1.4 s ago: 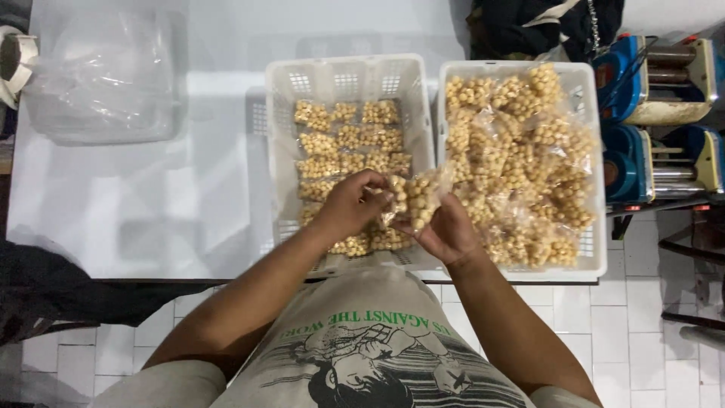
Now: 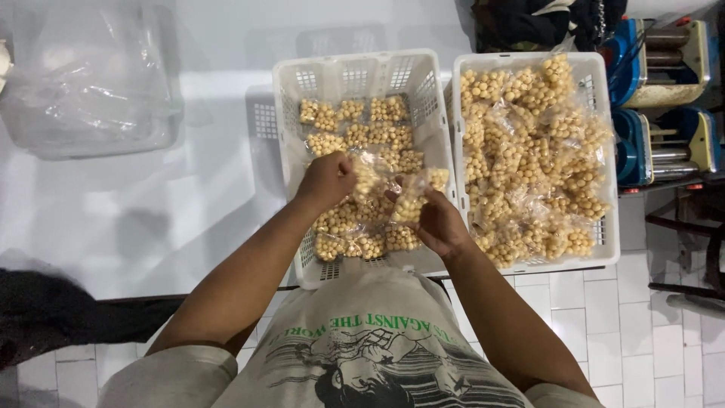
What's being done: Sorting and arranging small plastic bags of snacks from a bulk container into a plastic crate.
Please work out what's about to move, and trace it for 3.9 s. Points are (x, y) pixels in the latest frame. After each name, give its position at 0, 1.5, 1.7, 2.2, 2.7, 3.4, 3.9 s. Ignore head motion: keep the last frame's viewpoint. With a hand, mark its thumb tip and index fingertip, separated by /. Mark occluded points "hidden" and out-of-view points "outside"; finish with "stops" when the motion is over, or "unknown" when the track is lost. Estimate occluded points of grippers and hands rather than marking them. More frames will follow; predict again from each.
small clear bag of snack balls: (364, 176) (363, 174) (325, 169) stops
small clear bag of snack balls: (408, 206) (404, 201) (387, 200) (366, 164) stops
small clear bag of snack balls: (435, 181) (429, 195) (408, 197) (417, 212) (406, 162) stops
left hand: (355, 178)/(352, 173) (366, 183)/(354, 164) (376, 204)/(390, 184) (378, 181)/(371, 174) (360, 205)/(366, 182) (391, 219)/(396, 197) (429, 219)/(429, 195)
right hand: (423, 182)/(407, 181) (409, 197)/(413, 190) (388, 206)/(395, 193) (414, 229)/(422, 211) (408, 191)/(413, 176) (433, 217)/(429, 197) (562, 250)/(582, 219)

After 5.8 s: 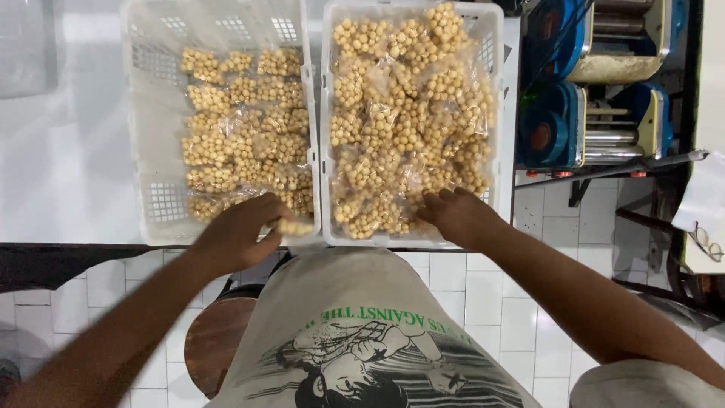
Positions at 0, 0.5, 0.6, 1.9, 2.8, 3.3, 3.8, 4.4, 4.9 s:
small clear bag of snack balls: (291, 227) (359, 193) (373, 194) (335, 196) (214, 105) (215, 110) (203, 123) stops
small clear bag of snack balls: hidden (427, 187) (423, 185) (405, 198) (332, 205) (315, 206) (281, 201) (233, 168) (242, 131)
small clear bag of snack balls: hidden (451, 175) (448, 175) (432, 193) (359, 207) (341, 212) (306, 201) (286, 187) (284, 195)
left hand: (280, 233)/(291, 224) (355, 207)/(357, 199) (366, 207)/(364, 200) (339, 200)/(339, 173) (198, 103)/(201, 107) (209, 113)/(212, 110) (217, 122)/(221, 107) (222, 160)/(230, 162) (237, 123)/(230, 110)
right hand: (442, 219)/(422, 211) (439, 185)/(469, 158) (429, 186)/(453, 160) (417, 196)/(428, 187) (339, 207)/(353, 200) (320, 208)/(339, 203) (279, 197)/(304, 183) (282, 191)/(288, 182) (281, 196)/(288, 195)

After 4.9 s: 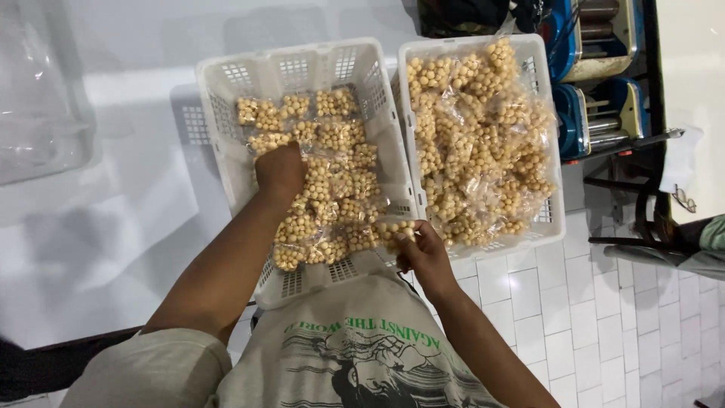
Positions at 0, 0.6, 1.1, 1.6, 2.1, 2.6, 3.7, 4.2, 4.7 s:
small clear bag of snack balls: (397, 232) (393, 218) (365, 153) (358, 154) (358, 154) (358, 154) hidden hidden hidden
small clear bag of snack balls: hidden hidden hidden hidden (511, 103) (512, 121) (324, 176) (260, 118) (262, 128)
small clear bag of snack balls: hidden hidden hidden hidden hidden hidden (473, 205) (377, 189) (299, 130)
left hand: (304, 166)/(292, 154) (360, 172)/(360, 156) (368, 160)/(365, 133) (360, 180)/(349, 137) (372, 235)/(375, 213) (426, 229)/(426, 211) (323, 189)/(304, 165) (255, 129)/(254, 133) (288, 141)/(274, 142)
right hand: (399, 234)/(401, 232) (405, 221)/(413, 216) (452, 219)/(468, 192) (471, 200)/(491, 173) (502, 111)/(542, 101) (500, 141)/(518, 115) (470, 217)/(467, 194) (380, 208)/(383, 183) (316, 134)/(316, 114)

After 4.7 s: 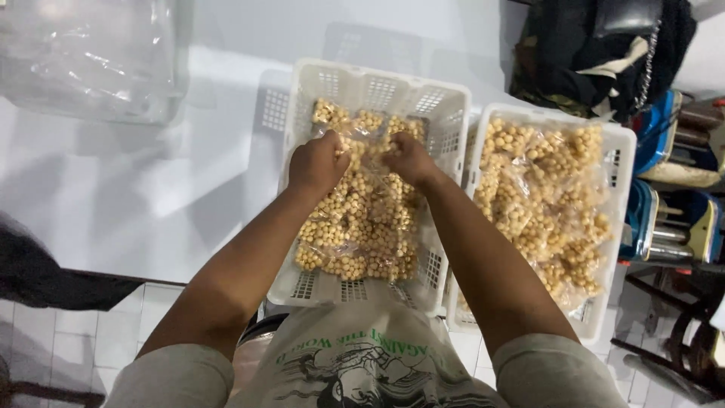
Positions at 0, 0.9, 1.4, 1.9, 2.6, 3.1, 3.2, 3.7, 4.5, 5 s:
small clear bag of snack balls: (332, 138) (330, 153) stops
small clear bag of snack balls: (365, 150) (380, 150) (383, 154) (383, 154) (383, 154) hidden hidden hidden hidden hidden
small clear bag of snack balls: (586, 143) (586, 143) (572, 138) (631, 156) (490, 213) (387, 138) (389, 137) (389, 130) (384, 140) hidden
small clear bag of snack balls: hidden hidden hidden (616, 178) (516, 230) (529, 226) (531, 224) (567, 220) (559, 225) (535, 224)
left hand: (351, 157)/(338, 154) (373, 177)/(380, 147) (397, 267)/(398, 235) (439, 273)/(441, 248) (486, 236)/(502, 198) (394, 151)/(392, 139) (398, 150)/(393, 136) (406, 161)/(399, 149) (394, 151)/(380, 123) (441, 192)/(425, 171)
right hand: (378, 158)/(384, 138) (520, 148)/(552, 120) (545, 160)/(586, 144) (600, 182)/(615, 165) (499, 242)/(496, 215) (511, 233)/(516, 223) (510, 232)/(516, 223) (549, 218)/(552, 211) (549, 220)/(539, 224) (519, 216)/(512, 217)

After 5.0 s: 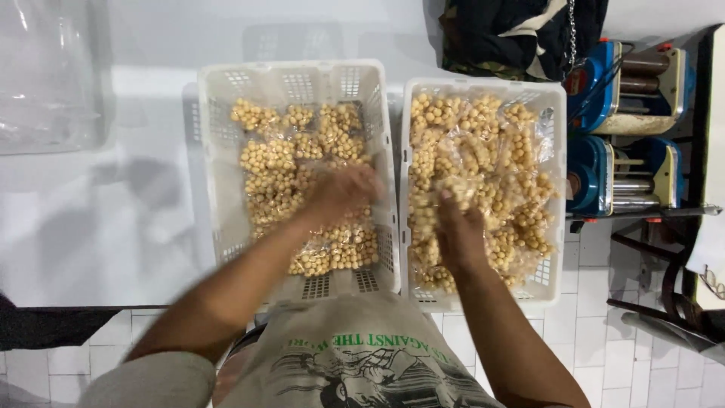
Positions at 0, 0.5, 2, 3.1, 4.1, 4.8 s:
small clear bag of snack balls: (459, 190) (266, 116) (250, 112) stops
small clear bag of snack balls: hidden (418, 201) (292, 107) stops
small clear bag of snack balls: hidden hidden hidden (395, 143) (323, 110) (323, 110)
small clear bag of snack balls: hidden hidden hidden hidden (417, 184) (278, 240)
left hand: (365, 174)/(351, 155) (278, 138)/(243, 91) (301, 149)/(303, 135) (382, 150)/(383, 144) (339, 82)/(322, 65) (275, 250)/(270, 232)
right hand: (442, 185)/(440, 187) (387, 199)/(403, 189) (437, 176)/(476, 138) (451, 177)/(460, 165) (410, 194)/(414, 188) (469, 210)/(503, 168)

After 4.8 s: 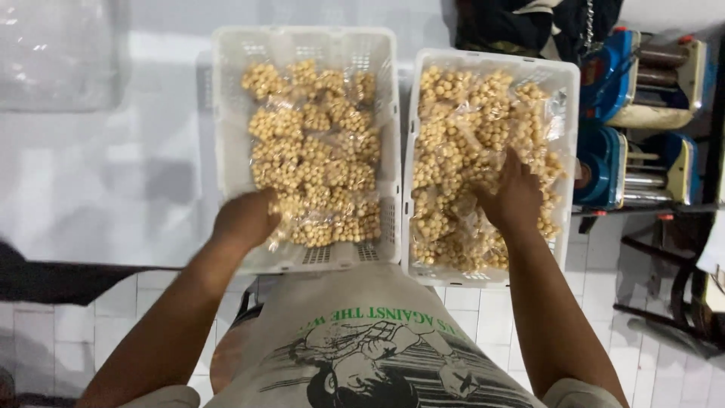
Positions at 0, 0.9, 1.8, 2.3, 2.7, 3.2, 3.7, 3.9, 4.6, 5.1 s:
small clear bag of snack balls: (283, 207) (278, 223) hidden hidden hidden hidden hidden hidden hidden hidden
small clear bag of snack balls: hidden (450, 212) (352, 234) (344, 229) (342, 227) (357, 229) (365, 238) hidden hidden hidden
small clear bag of snack balls: hidden hidden hidden hidden hidden (432, 210) (441, 226) (389, 233) (359, 238) (271, 205)
small clear bag of snack balls: hidden hidden hidden hidden hidden hidden (475, 230) (418, 245) (390, 238) (352, 229)
left hand: (280, 217)/(276, 201) (381, 250)/(376, 210) (306, 230)/(306, 205) (303, 222)/(303, 221) (327, 238)/(326, 221) (337, 235)/(345, 231) (350, 234)/(355, 221) (387, 237)/(392, 212) (362, 251)/(366, 221) (263, 216)/(268, 211)
right hand: (474, 190)/(511, 147) (454, 233)/(463, 216) (354, 222)/(351, 210) (347, 241)/(352, 214) (436, 228)/(434, 212) (423, 239)/(438, 191) (449, 245)/(448, 216) (405, 273)/(397, 244) (373, 257)/(377, 226) (334, 242)/(339, 218)

